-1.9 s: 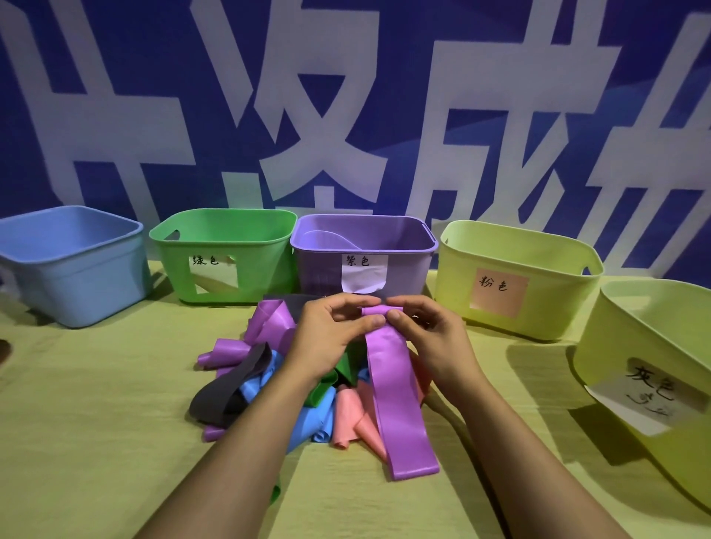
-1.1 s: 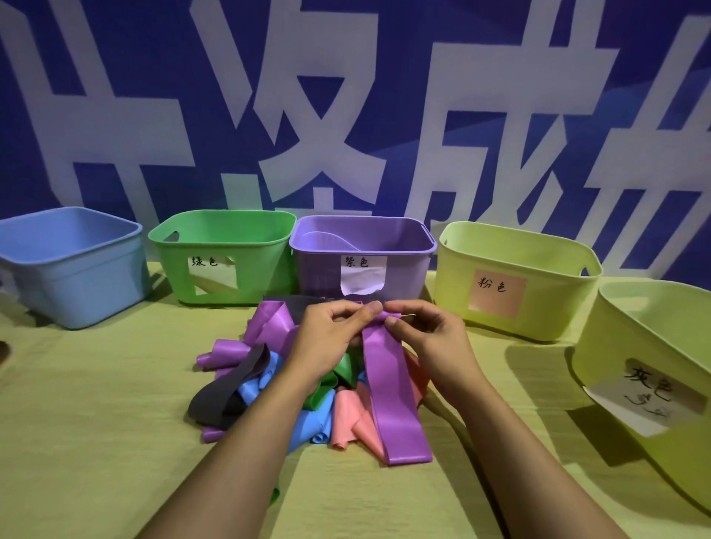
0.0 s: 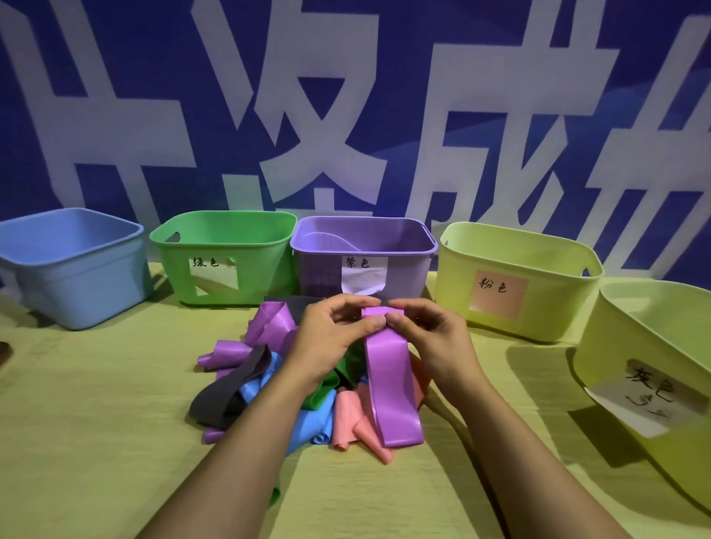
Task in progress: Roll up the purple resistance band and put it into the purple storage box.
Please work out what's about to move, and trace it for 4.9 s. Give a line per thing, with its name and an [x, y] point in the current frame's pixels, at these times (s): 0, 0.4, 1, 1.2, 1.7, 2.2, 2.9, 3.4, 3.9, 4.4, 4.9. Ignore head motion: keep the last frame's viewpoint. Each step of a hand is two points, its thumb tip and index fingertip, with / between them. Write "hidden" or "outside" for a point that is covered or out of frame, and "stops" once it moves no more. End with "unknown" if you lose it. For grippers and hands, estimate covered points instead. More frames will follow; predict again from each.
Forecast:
purple resistance band: [391, 376] [390, 373] [385, 373] [385, 367] [393, 365] [391, 360] [384, 354] [377, 355] [380, 345] stops
left hand: [382, 322]/[377, 303] [383, 339]/[380, 311] [375, 313]/[377, 306] [379, 314]/[378, 303] [384, 328]/[383, 306] [390, 342]/[382, 315] [381, 334]/[378, 316] [377, 311]/[377, 313] [379, 315]/[375, 305] [382, 331]/[378, 309] [382, 309]/[386, 317]
right hand: [388, 317]/[389, 306] [389, 320]/[390, 307] [390, 322]/[386, 308] [406, 299]/[397, 300] [395, 306]/[387, 316] [396, 307]/[391, 308] [385, 321]/[389, 305] [382, 328]/[383, 307] [400, 296]/[386, 324] [391, 308]/[386, 321] [391, 308]/[383, 320]

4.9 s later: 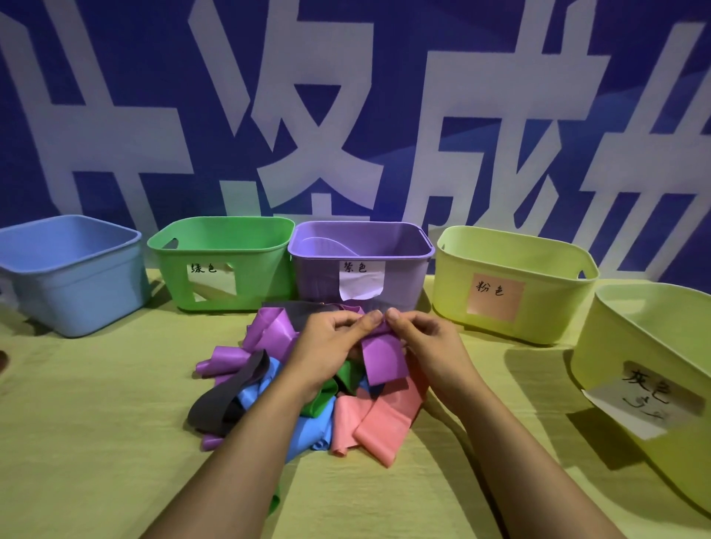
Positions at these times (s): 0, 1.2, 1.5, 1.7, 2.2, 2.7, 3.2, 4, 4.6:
purple resistance band: [383, 351] [385, 337] [384, 332] [380, 332] [378, 321] [375, 319] [373, 314] [371, 287] [348, 238]
left hand: [380, 314]/[384, 322] [385, 341]/[381, 314] [380, 314]/[380, 310] [376, 306]/[385, 322] [379, 329]/[376, 314] [387, 329]/[381, 309] [380, 324]/[376, 302] [369, 285]/[369, 273] [360, 239]/[349, 234]
right hand: [389, 312]/[381, 324] [394, 308]/[391, 328] [393, 311]/[388, 324] [390, 315]/[385, 319] [394, 303]/[386, 324] [390, 312]/[386, 325] [391, 313]/[387, 318] [386, 309]/[384, 306] [405, 311]/[398, 314]

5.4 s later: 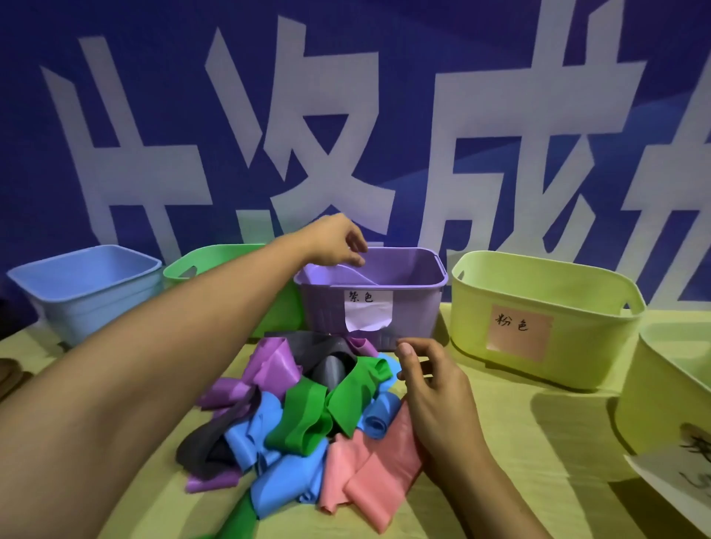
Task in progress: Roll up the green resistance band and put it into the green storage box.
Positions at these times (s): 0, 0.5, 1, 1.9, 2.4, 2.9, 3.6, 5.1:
green resistance band: [300, 419] [285, 438] [292, 430] [253, 384] [321, 454] [312, 434] [301, 442] [280, 402]
left hand: [362, 264]/[363, 252] [308, 393]/[313, 377] [303, 420]/[303, 409] [292, 314]/[298, 324] [329, 292]/[340, 261] [331, 218]/[333, 203] [325, 211]/[333, 217] [305, 159]/[313, 174]
right hand: [404, 346]/[396, 348] [323, 407]/[330, 400] [316, 431]/[323, 423] [350, 332]/[288, 294] [353, 268]/[352, 265] [344, 254]/[348, 240] [340, 244]/[328, 224] [323, 371]/[318, 367]

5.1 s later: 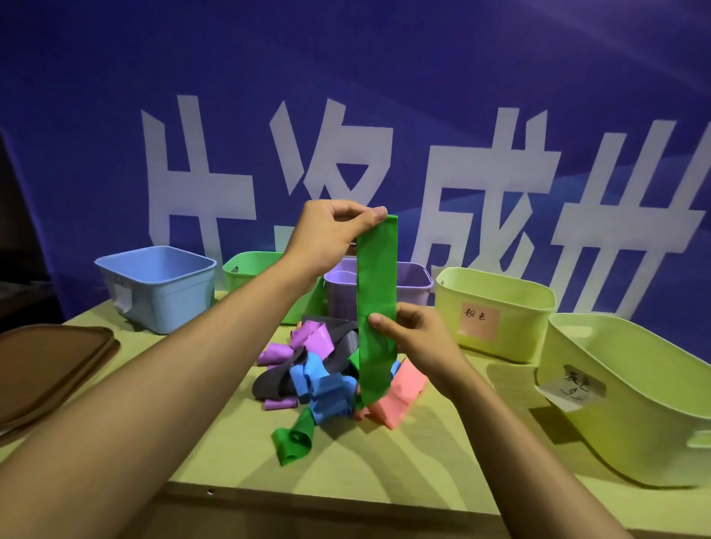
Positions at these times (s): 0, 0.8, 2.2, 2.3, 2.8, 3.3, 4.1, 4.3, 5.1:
green resistance band: [377, 309] [374, 360] [385, 335] [388, 332] [386, 322] [382, 323] [379, 369] [377, 379] [377, 393]
left hand: [380, 210]/[380, 216] [368, 257]/[369, 261] [392, 318]/[399, 287] [393, 315]/[401, 285] [395, 252]/[401, 244] [380, 233]/[382, 227] [379, 288]/[380, 281] [381, 300]/[379, 292] [382, 321]/[379, 307]
right hand: [372, 318]/[368, 317] [375, 425]/[372, 426] [401, 303]/[391, 290] [403, 296]/[396, 284] [389, 303]/[386, 306] [384, 378]/[385, 368] [379, 431]/[395, 404] [396, 353]/[402, 360] [387, 314]/[384, 313]

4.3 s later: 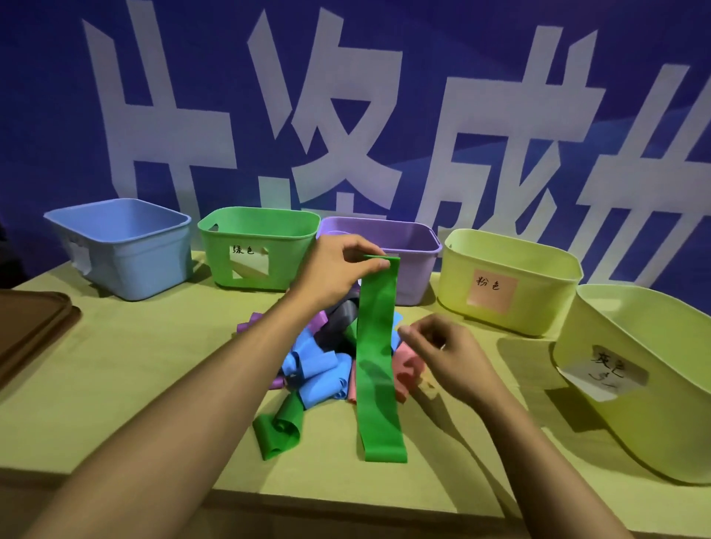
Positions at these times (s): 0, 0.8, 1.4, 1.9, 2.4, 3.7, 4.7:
green resistance band: [377, 358] [377, 373] [376, 376] [377, 377] [378, 378] [378, 380] [379, 371]
left hand: [383, 267]/[381, 257] [384, 291]/[380, 275] [375, 290]/[375, 280] [376, 296]/[375, 283] [372, 286]/[371, 282] [371, 290]/[372, 291] [374, 287]/[375, 295]
right hand: [400, 330]/[406, 337] [390, 282]/[386, 282] [388, 289]/[384, 279] [387, 287]/[380, 295] [385, 293]/[381, 291] stops

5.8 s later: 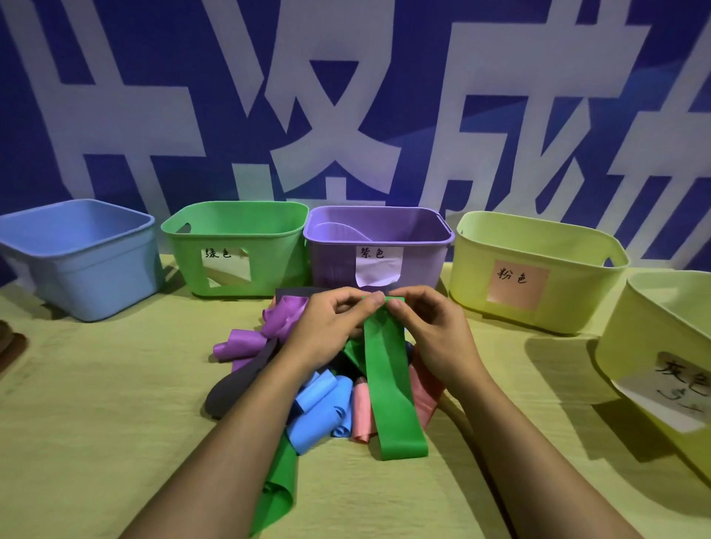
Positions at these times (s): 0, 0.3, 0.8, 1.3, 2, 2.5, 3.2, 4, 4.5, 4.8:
green resistance band: [390, 378] [385, 375] [386, 375] [387, 365] [389, 360] [388, 354] [384, 344] [383, 330] [384, 325] [381, 322]
right hand: [390, 304]/[389, 298] [387, 307]/[388, 292] [394, 296]/[388, 312] [388, 307]/[386, 298] [393, 297]/[387, 314] [390, 307]/[385, 302] [399, 294]/[393, 314] [409, 286]/[395, 311] [397, 298]/[392, 304] [393, 302]/[389, 298]

